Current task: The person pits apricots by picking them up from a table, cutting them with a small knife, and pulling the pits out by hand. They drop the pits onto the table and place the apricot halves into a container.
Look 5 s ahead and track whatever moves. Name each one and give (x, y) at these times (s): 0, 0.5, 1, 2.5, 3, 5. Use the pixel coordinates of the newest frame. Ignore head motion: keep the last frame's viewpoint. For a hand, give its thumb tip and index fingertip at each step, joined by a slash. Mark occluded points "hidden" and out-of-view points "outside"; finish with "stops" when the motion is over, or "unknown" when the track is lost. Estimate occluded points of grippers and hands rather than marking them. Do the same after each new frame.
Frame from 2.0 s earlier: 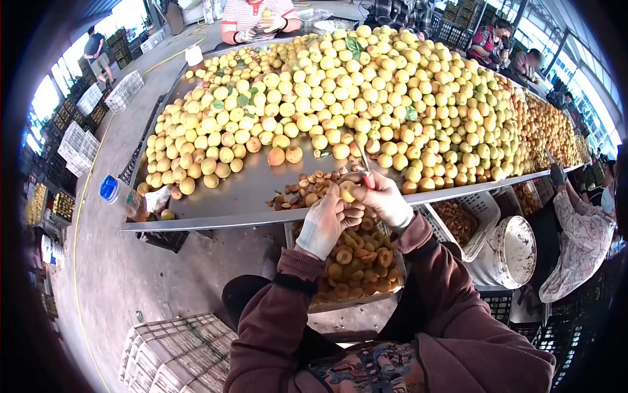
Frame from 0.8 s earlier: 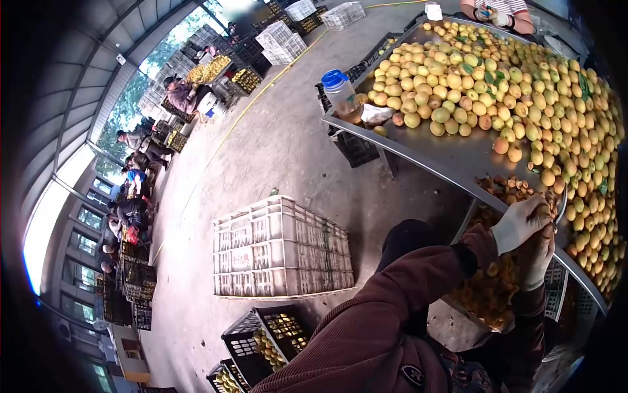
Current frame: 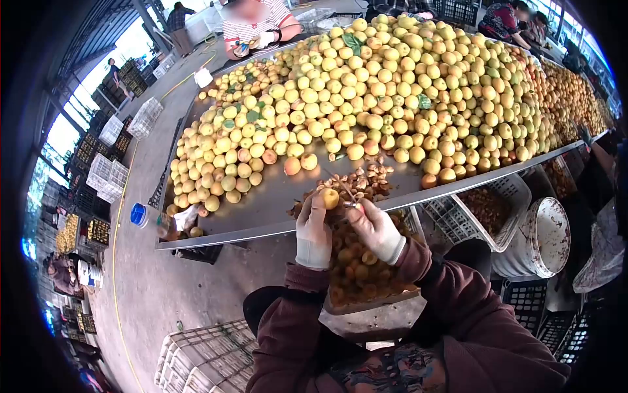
small curved knife with red handle: (350, 197) (353, 202) (355, 213) (374, 178) (342, 231) (437, 159)
yellow apricot: (329, 198) (344, 198) (345, 198) (370, 200) (358, 242) (373, 203)
left hand: (316, 197)/(330, 194) (329, 200)/(343, 186) (335, 198)/(338, 182) (363, 201)/(372, 200) (359, 235)/(370, 233) (369, 191)/(372, 190)
right hand: (349, 212)/(353, 215) (356, 221)/(360, 224) (356, 225)/(363, 227) (375, 197)/(384, 198) (358, 237)/(366, 226) (414, 157)/(412, 176)

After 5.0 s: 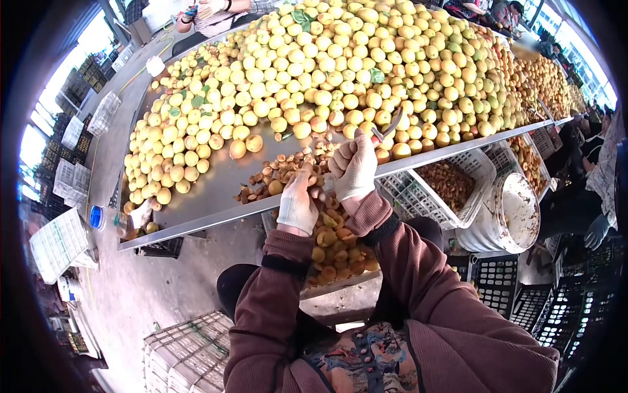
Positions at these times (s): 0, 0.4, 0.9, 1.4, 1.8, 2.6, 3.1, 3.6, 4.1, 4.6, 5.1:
small curved knife with red handle: (385, 133) (318, 118) (290, 122) (287, 161) (304, 170) (313, 172) (333, 212) (346, 255) (348, 282) (332, 274) (334, 272)
yellow apricot: (316, 183) (293, 174) hidden hidden hidden hidden hidden hidden hidden hidden hidden
yellow apricot: hidden hidden (290, 133) (284, 183) (297, 188) (280, 185) (320, 201) (332, 251) (331, 277) (321, 276) (320, 265)
left hand: (311, 170)/(315, 170) (304, 175)/(304, 171) (276, 176)/(289, 172) (274, 178)/(291, 172) (283, 183)/(302, 176) (279, 179)/(284, 175) (314, 202)/(323, 188) (306, 261)/(328, 225) (341, 288)/(318, 251) (301, 280)/(334, 267) (312, 273)/(318, 250)
right hand: (359, 132)/(357, 152) (318, 133)/(326, 133) (292, 144)/(294, 130) (305, 186)/(298, 184) (315, 196)/(313, 195) (314, 189)/(322, 185) (334, 226)/(331, 218) (349, 280)/(349, 277) (347, 302)/(344, 294) (332, 294)/(336, 272) (335, 293)/(341, 277)

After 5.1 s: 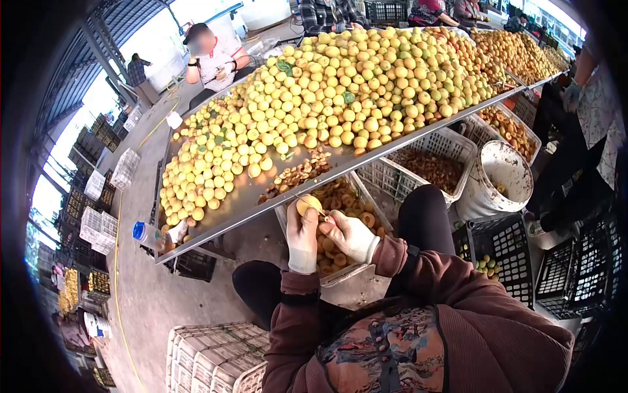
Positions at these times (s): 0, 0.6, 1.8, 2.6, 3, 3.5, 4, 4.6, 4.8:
small curved knife with red handle: (321, 214) (324, 204) (331, 207) (352, 184) (484, 235) (485, 227) (474, 233) (476, 255) (462, 254)
yellow apricot: (308, 206) (304, 217) (326, 230) (305, 230) (328, 231) (361, 210) (353, 223) (332, 230) (335, 234)
black plastic crate with green apricots: (496, 257) (496, 257) (496, 257) (496, 257) (513, 268) (518, 259) (514, 265) (506, 267) (500, 269)
left hand: (302, 208)/(307, 198) (298, 212)/(311, 207) (315, 222)/(322, 221) (316, 232)/(313, 226) (334, 244)/(336, 231) (366, 224)/(373, 211) (358, 224)/(358, 218) (336, 234)/(336, 225) (339, 239)/(341, 229)
right hand: (323, 228)/(328, 221) (327, 222)/(339, 218) (326, 222)/(335, 223) (356, 200)/(360, 203) (482, 244)/(480, 247) (480, 234)/(479, 234) (470, 242)/(472, 246) (474, 263)/(479, 265) (466, 268)/(470, 266)

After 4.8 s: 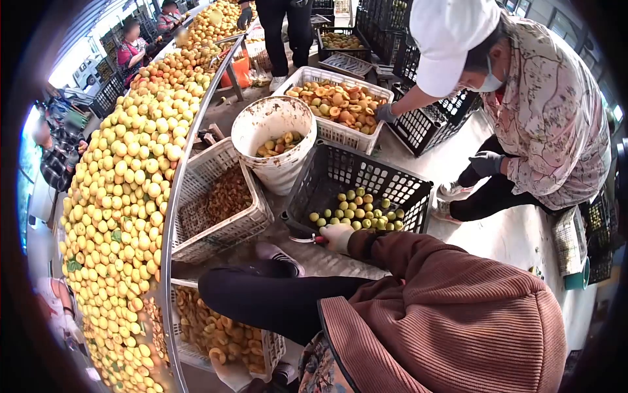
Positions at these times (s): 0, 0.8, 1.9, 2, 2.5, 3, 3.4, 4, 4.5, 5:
small curved knife with red handle: (310, 240) (289, 265) (290, 262) (289, 263) (290, 262) (290, 261) (291, 263) (291, 266) (300, 269) (255, 275)
yellow apricot: (218, 356) (231, 338) (227, 341) (228, 341) (222, 347) (218, 350) (214, 352) (217, 351) (212, 359) (197, 368)
black plastic crate with green apricots: (358, 198) (349, 216) (351, 217) (350, 217) (350, 216) (349, 214) (345, 212) (345, 213) stops
left hand: (224, 356)/(216, 347) (230, 337)/(230, 330) (233, 337)/(232, 330) (231, 338)/(230, 330) (234, 346)/(221, 341) (223, 346)/(217, 342) (229, 348)/(206, 349) (226, 355)/(206, 350) (206, 359)/(208, 351) (191, 374)/(191, 359)
right hand: (326, 244)/(328, 237) (311, 267)/(307, 257) (309, 267)/(308, 257) (308, 267)/(308, 257) (308, 265)/(308, 258) (309, 267)/(308, 257) (307, 271)/(308, 256) (308, 270)/(309, 260) (315, 271)/(317, 262) (357, 255)/(357, 246)

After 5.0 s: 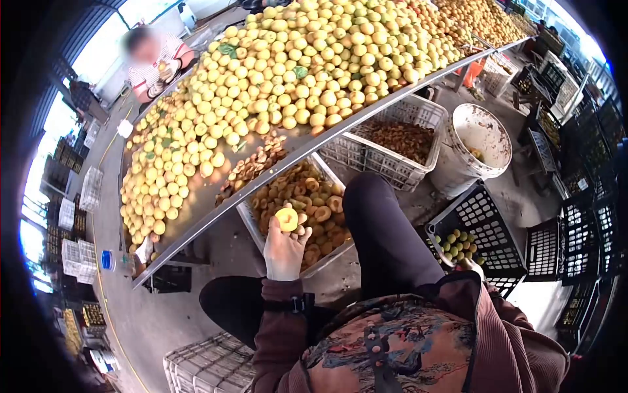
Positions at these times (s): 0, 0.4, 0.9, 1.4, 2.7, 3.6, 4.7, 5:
small curved knife with red handle: (422, 208) (420, 160) (293, 129) (320, 120) (338, 104) (292, 84) (255, 67) (256, 84)
yellow apricot: (286, 219) (268, 221) (279, 229) hidden hidden hidden hidden hidden
black plastic crate with green apricots: (473, 241) (473, 200) (473, 200) (473, 200) (473, 200) hidden hidden hidden
left hand: (274, 217)/(290, 208) (254, 217)/(269, 206) (276, 225)/(279, 223) (336, 224)/(330, 203) (324, 198)/(321, 188) (201, 167)/(198, 164) (237, 89)/(228, 80) (246, 108)/(239, 97)
right hand: (456, 272)/(461, 267) (409, 177)/(411, 178) (290, 148)/(302, 153) (314, 135)/(323, 141) (333, 110)/(330, 119) (299, 93)/(302, 91) (263, 65)/(260, 63) (264, 82)/(260, 81)

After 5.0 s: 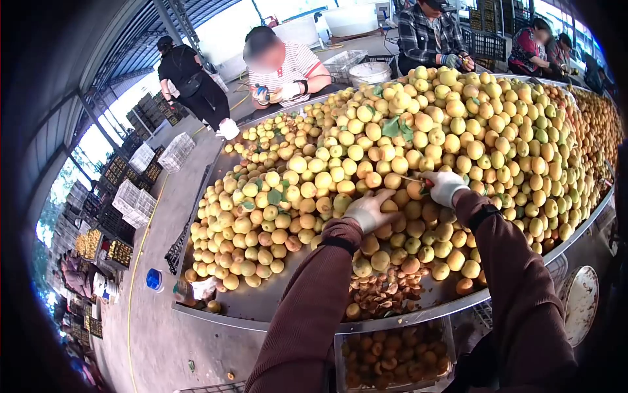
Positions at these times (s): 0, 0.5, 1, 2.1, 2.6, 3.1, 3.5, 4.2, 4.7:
small curved knife with red handle: (418, 181) (424, 234) (482, 264) (408, 359) (408, 342) (397, 342) (388, 333) (387, 351) (385, 346)
yellow apricot: hidden hidden hidden (375, 357) (388, 346) (380, 369) (377, 363) (374, 353) (377, 349)
left hand: (399, 216)/(391, 191) (389, 281)/(388, 246) (408, 266)/(406, 244) (379, 369)/(391, 348) (398, 357)/(398, 339) (380, 383)/(384, 348) (380, 373)/(378, 340) (376, 369)/(366, 334) (383, 363)/(376, 332)
right hand: (430, 186)/(423, 178) (434, 254)/(429, 234) (472, 275)/(478, 279) (409, 384)/(403, 378) (412, 365)/(402, 360) (402, 366)/(389, 361) (393, 356)/(391, 344) (392, 374)/(387, 364) (387, 366)/(389, 360)

